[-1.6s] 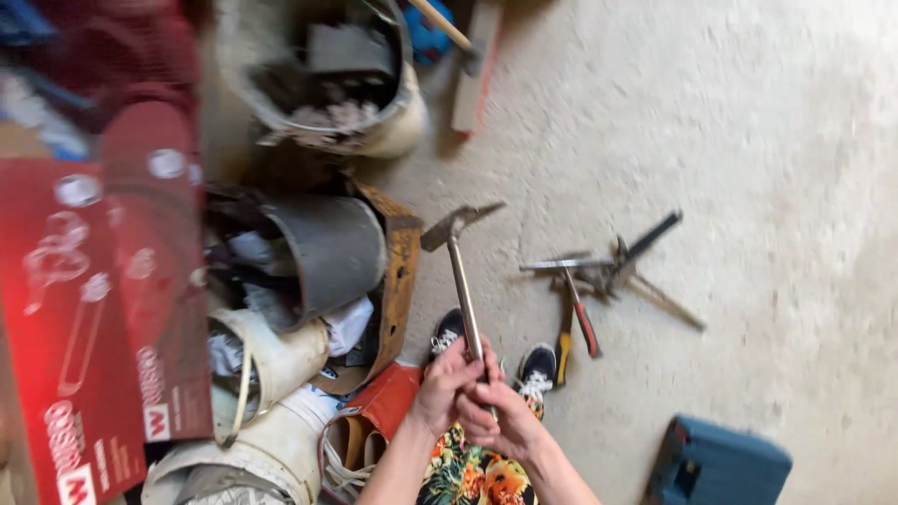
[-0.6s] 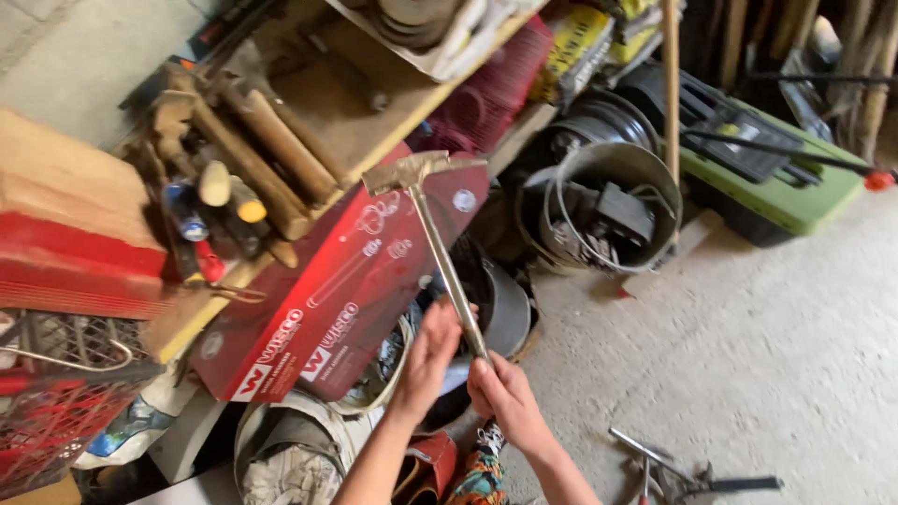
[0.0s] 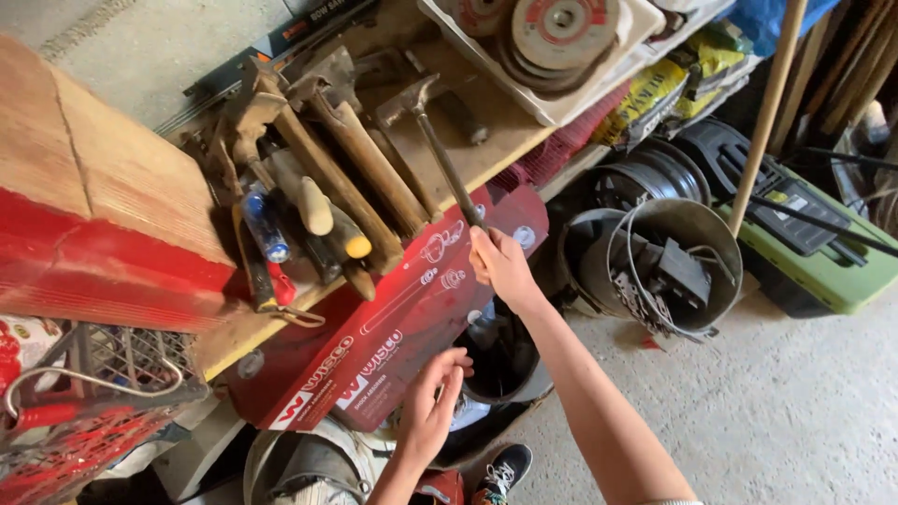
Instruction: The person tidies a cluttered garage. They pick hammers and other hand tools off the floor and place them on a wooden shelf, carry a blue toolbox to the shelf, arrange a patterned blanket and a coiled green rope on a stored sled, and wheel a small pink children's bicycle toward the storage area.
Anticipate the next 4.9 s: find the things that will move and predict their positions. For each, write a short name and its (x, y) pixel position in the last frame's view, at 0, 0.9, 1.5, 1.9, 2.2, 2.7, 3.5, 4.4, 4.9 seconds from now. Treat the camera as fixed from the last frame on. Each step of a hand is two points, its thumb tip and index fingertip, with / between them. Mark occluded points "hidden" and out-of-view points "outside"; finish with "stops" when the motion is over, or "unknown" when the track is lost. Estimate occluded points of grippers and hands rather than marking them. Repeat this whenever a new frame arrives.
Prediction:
mason's hammer with bare steel handle: (441, 154) (423, 126) (440, 144) stops
left hand: (458, 370)/(467, 353) (468, 342)/(478, 333) (524, 360)/(534, 358) (604, 417)/(609, 417) (674, 495)/(672, 494) outside outside outside outside
right hand: (472, 230)/(486, 256) (462, 197)/(465, 222) (560, 315)/(547, 334) (600, 410)/(599, 432) (637, 486)/(631, 499) outside outside outside outside

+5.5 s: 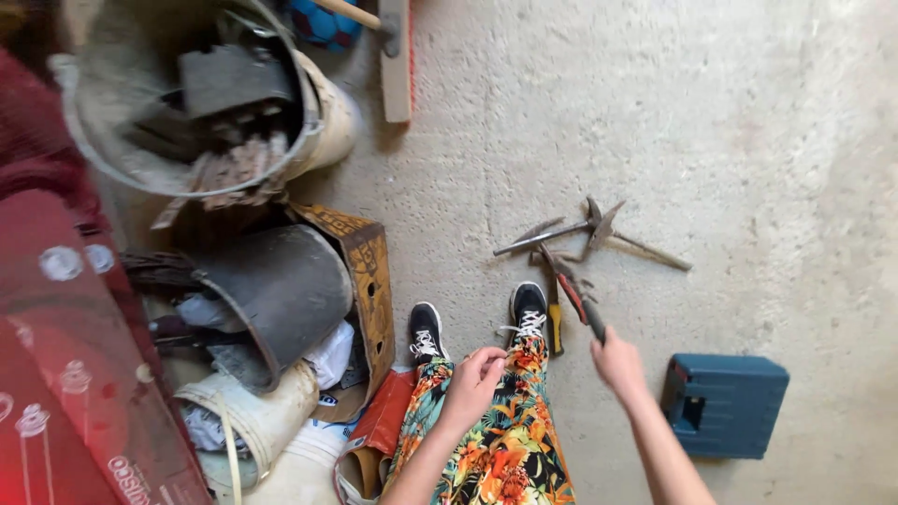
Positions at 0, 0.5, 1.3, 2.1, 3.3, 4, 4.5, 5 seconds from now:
claw hammer with black grip: (588, 309) (408, 341) outside outside outside outside outside hidden
left hand: (501, 361)/(508, 357) (412, 366)/(423, 364) outside outside outside outside/(86, 479) (255, 414)/(275, 397) (438, 376)/(448, 370)
right hand: (594, 341)/(600, 345) (443, 416)/(451, 369) outside/(161, 486) outside outside (55, 377)/(65, 355) (364, 372)/(370, 372) (471, 357)/(473, 352)

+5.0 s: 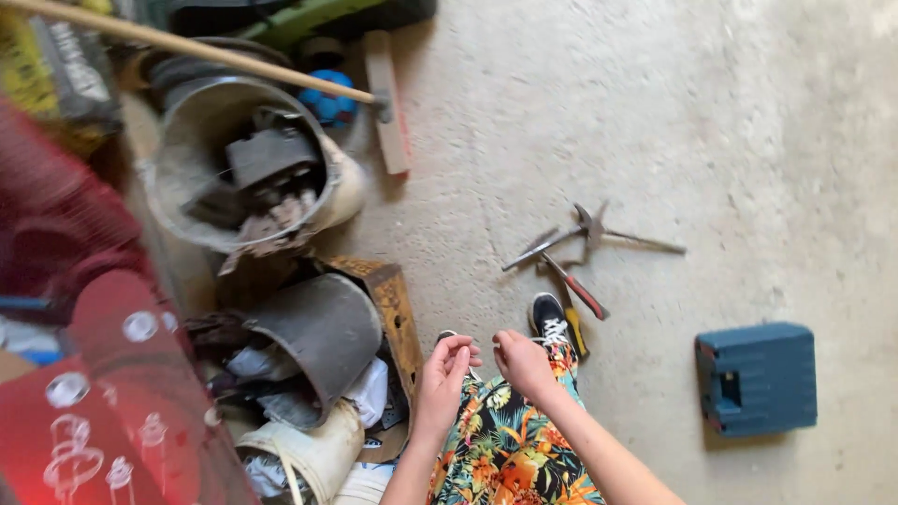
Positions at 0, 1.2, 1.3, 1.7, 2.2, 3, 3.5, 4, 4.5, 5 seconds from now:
pointed roofing hammer with gray-green handle: (631, 238) (631, 238) (631, 238) (633, 242) (602, 261) (533, 299) (427, 310) (187, 416) outside outside
left hand: (466, 348)/(474, 345) (590, 295)/(591, 294) (588, 292)/(590, 295) (579, 296)/(581, 297) (579, 298)/(581, 300) (538, 361)/(539, 372) (447, 394)/(453, 418) (279, 482)/(291, 447) outside outside
right hand: (495, 349)/(496, 345) (623, 264)/(628, 239) (618, 258)/(625, 233) (620, 251)/(617, 241) (603, 267)/(608, 273) (527, 279)/(539, 288) (420, 332)/(423, 327) (229, 492)/(231, 479) outside outside

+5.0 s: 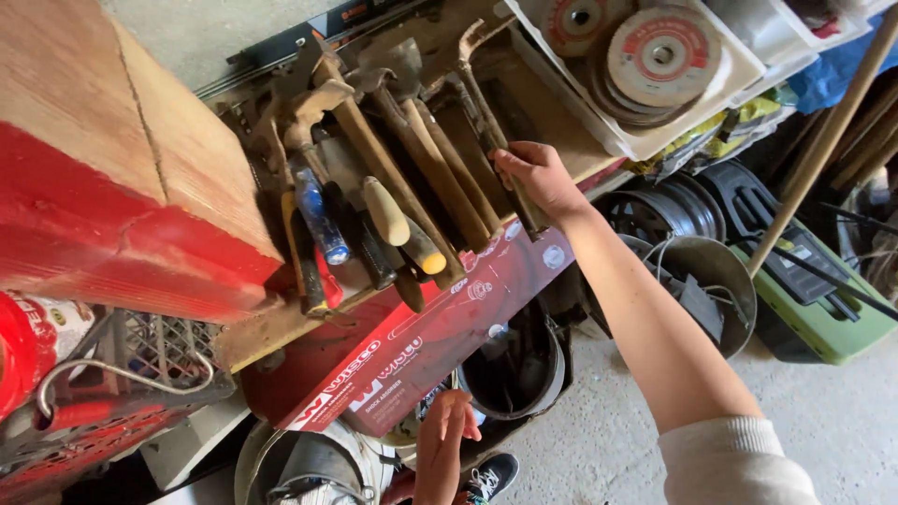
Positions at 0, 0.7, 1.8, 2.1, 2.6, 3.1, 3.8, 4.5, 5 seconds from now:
pointed roofing hammer with gray-green handle: (494, 133) (477, 119) (487, 133) stops
left hand: (459, 402)/(476, 404) (476, 390)/(489, 392) (544, 403)/(551, 412) (589, 433)/(593, 443) outside outside outside outside outside
right hand: (493, 152)/(496, 170) (497, 166)/(510, 169) (594, 349)/(594, 337) (604, 425)/(602, 415) outside outside outside outside outside

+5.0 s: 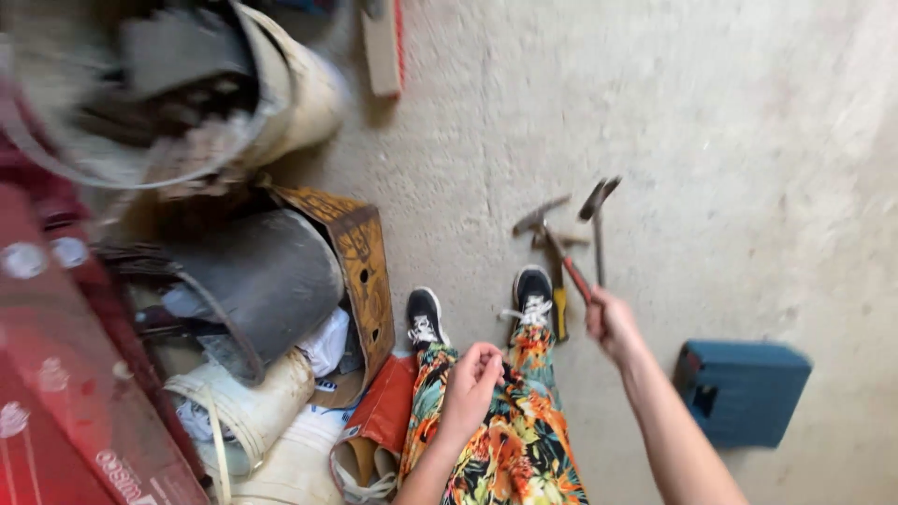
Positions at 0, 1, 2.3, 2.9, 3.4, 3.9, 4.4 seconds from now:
hammer with dark steel tube handle: (598, 245) (117, 475) outside outside outside outside outside
left hand: (499, 360)/(506, 360) outside outside outside outside outside outside/(5, 495)
right hand: (595, 287)/(595, 307) (303, 473)/(327, 468) outside outside outside outside outside

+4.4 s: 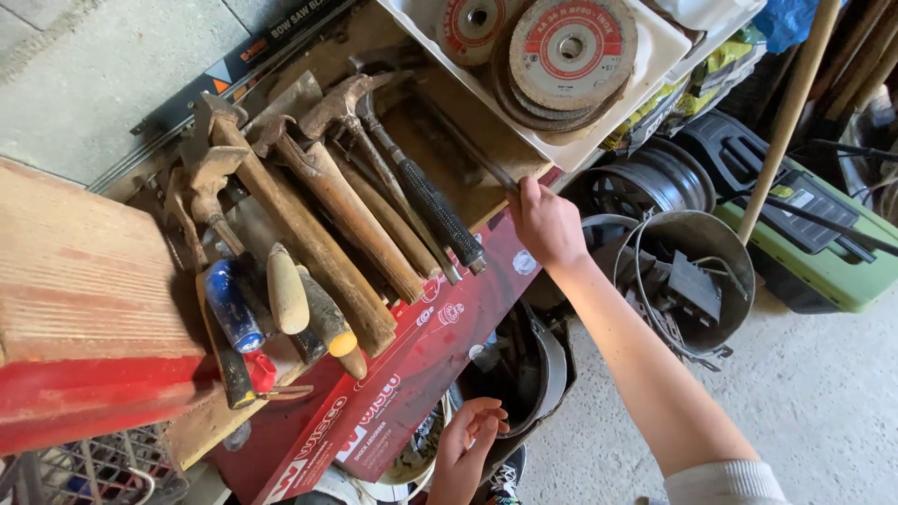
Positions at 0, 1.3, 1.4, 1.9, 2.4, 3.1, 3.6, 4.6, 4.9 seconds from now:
roofing hammer with red and black grip: outside outside outside outside outside outside outside (678, 504) (620, 440)
left hand: (492, 415)/(503, 404) outside outside outside outside outside outside outside outside/(644, 485)
right hand: (509, 194)/(527, 203) (627, 504)/(632, 495) outside outside outside outside outside outside outside

